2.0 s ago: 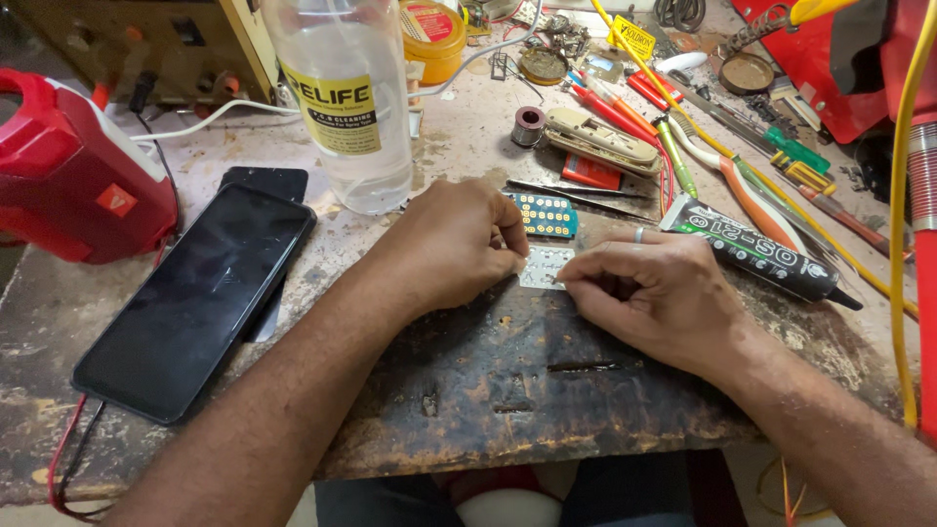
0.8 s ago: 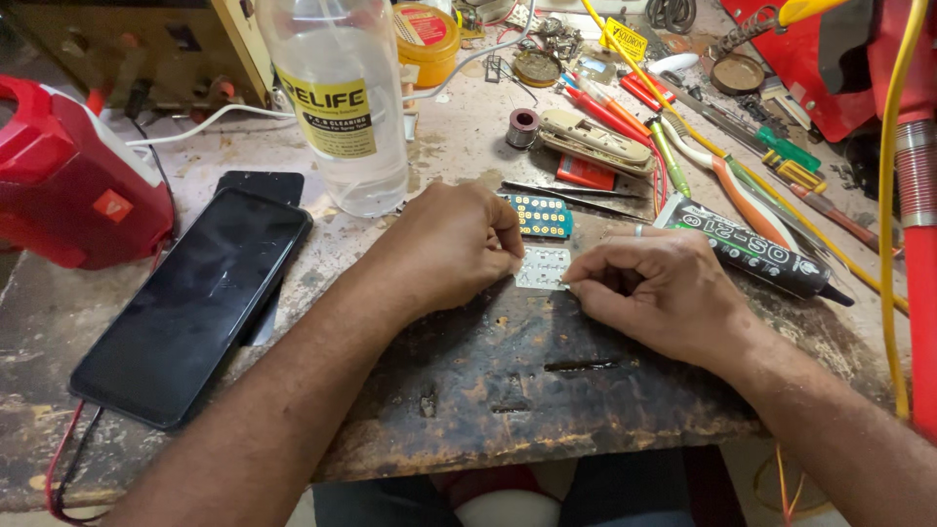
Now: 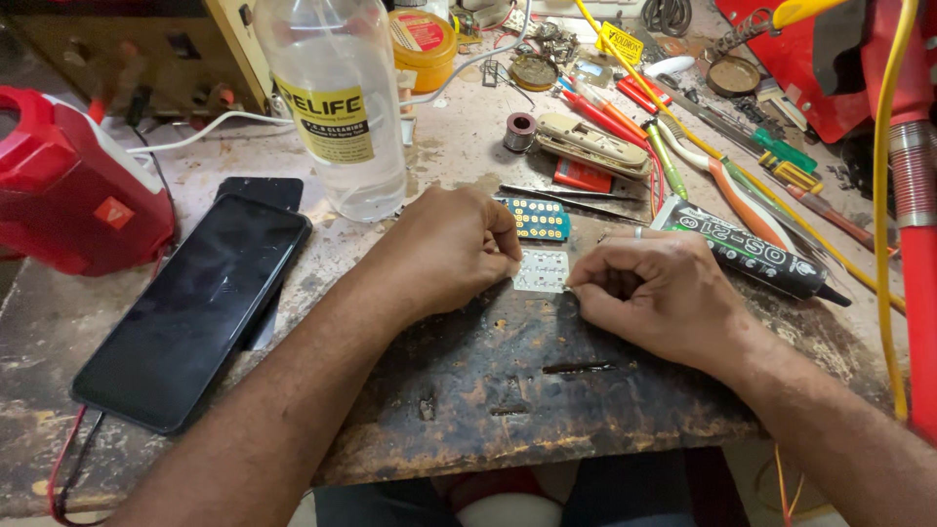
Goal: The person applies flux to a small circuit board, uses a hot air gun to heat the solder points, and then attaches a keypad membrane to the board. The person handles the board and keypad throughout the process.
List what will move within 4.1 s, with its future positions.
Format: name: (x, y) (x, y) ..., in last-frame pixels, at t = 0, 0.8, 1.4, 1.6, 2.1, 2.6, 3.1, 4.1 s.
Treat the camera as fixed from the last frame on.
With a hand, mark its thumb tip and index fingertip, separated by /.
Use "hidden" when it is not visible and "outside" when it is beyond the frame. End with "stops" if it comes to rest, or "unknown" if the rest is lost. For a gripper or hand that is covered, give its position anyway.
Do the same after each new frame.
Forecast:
white keypad membrane: (540, 271) (541, 270) (540, 270) (541, 269) (547, 278) (543, 278) (568, 220) (557, 185)
blue phone circuit board with screen: (527, 218) (527, 218) (527, 218) (527, 218) (527, 218) (527, 218) (520, 219) (508, 219)
left hand: (501, 264)/(508, 260) (505, 263)/(509, 258) (501, 264)/(507, 261) (500, 263)/(507, 261) (509, 274)/(513, 265) (519, 257)/(521, 250) (542, 209)/(545, 192) (513, 247)/(512, 157)
right hand: (586, 291)/(579, 277) (583, 292)/(579, 279) (582, 289)/(577, 277) (584, 289)/(579, 277) (593, 273)/(589, 258) (591, 273)/(583, 261) (639, 205)/(614, 229) (588, 181)/(577, 170)

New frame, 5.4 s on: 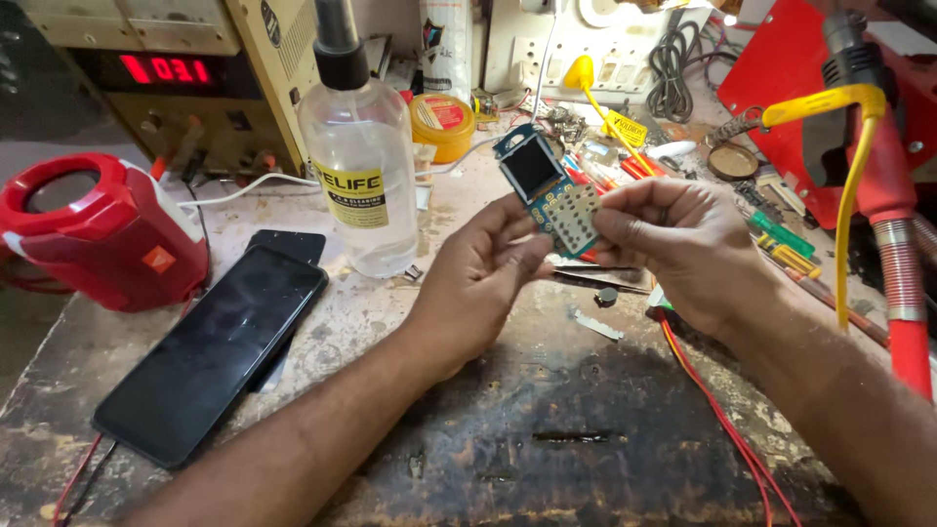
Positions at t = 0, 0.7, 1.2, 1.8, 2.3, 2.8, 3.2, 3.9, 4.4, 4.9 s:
white keypad membrane: (572, 217) (569, 212) (554, 224) (551, 227) (549, 226) (549, 226) (548, 227) (549, 229) stops
left hand: (544, 238)/(544, 197) (532, 240)/(540, 210) (529, 242)/(542, 209) (525, 242)/(541, 208) (525, 241)/(541, 210) (523, 240)/(540, 209) (525, 240)/(541, 209) (525, 243)/(540, 210) (527, 246)/(538, 223) (530, 248)/(542, 227)
right hand: (608, 218)/(603, 209) (606, 226)/(600, 209) (594, 236)/(591, 219) (588, 240)/(583, 220) (585, 242)/(581, 219) (582, 245)/(579, 220) (582, 245)/(579, 219) (579, 248)/(578, 222) stops

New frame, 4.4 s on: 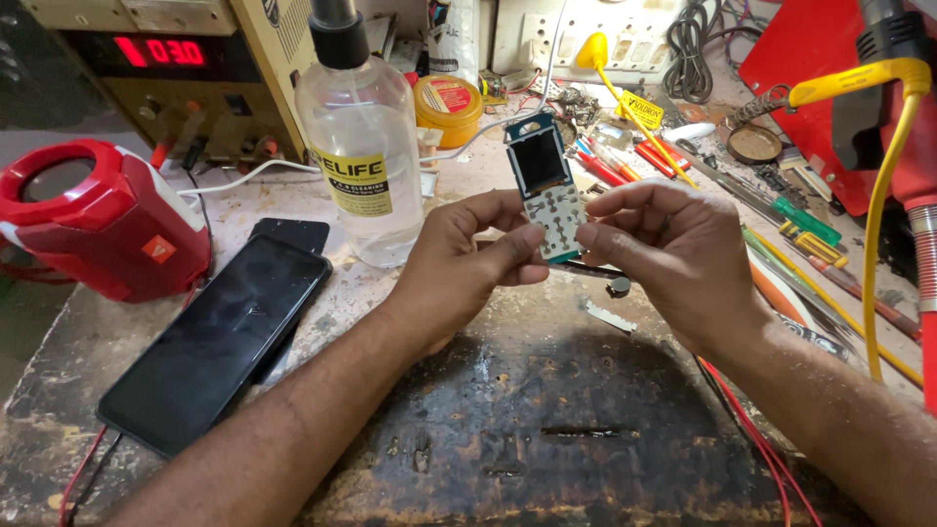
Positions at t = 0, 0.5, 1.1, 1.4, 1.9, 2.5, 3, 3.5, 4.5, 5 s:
blue phone circuit board with screen: (548, 189) (548, 190) (547, 190) (547, 190) (547, 191) (545, 190) (547, 192) (557, 202) (573, 183) (575, 182)
left hand: (537, 234)/(549, 210) (540, 236)/(552, 214) (542, 238)/(553, 213) (542, 240)/(552, 214) (542, 241)/(551, 221) (541, 238)/(549, 222) (540, 236)/(548, 224) (546, 243)/(554, 227) (544, 237)/(546, 214) (561, 261)/(546, 209)
right hand: (588, 235)/(589, 213) (586, 238)/(590, 216) (587, 237)/(589, 216) (587, 237)/(589, 213) (586, 238)/(588, 214) (584, 239)/(585, 216) (582, 238)/(585, 220) (589, 229)/(583, 215) (603, 215)/(597, 206) (603, 214)/(597, 206)

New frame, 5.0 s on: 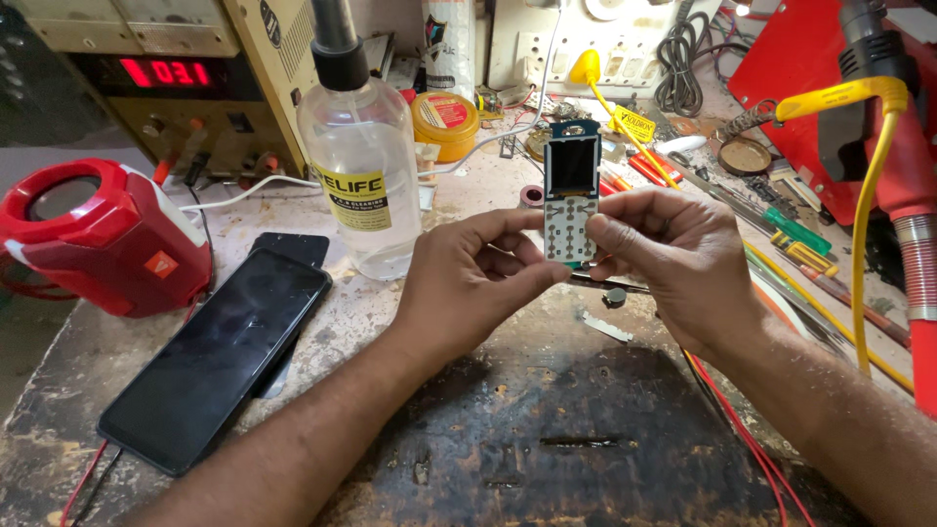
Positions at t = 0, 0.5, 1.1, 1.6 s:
white keypad membrane: (570, 230) (561, 220) (564, 223) (547, 232)
blue phone circuit board with screen: (571, 195) (562, 186) (565, 187) (551, 203)
left hand: (558, 273)/(543, 221) (545, 257)/(536, 211) (547, 264)/(539, 209) (554, 259)/(525, 236)
right hand: (599, 225)/(593, 218) (598, 234)/(585, 208) (594, 242)/(586, 209) (573, 257)/(571, 226)

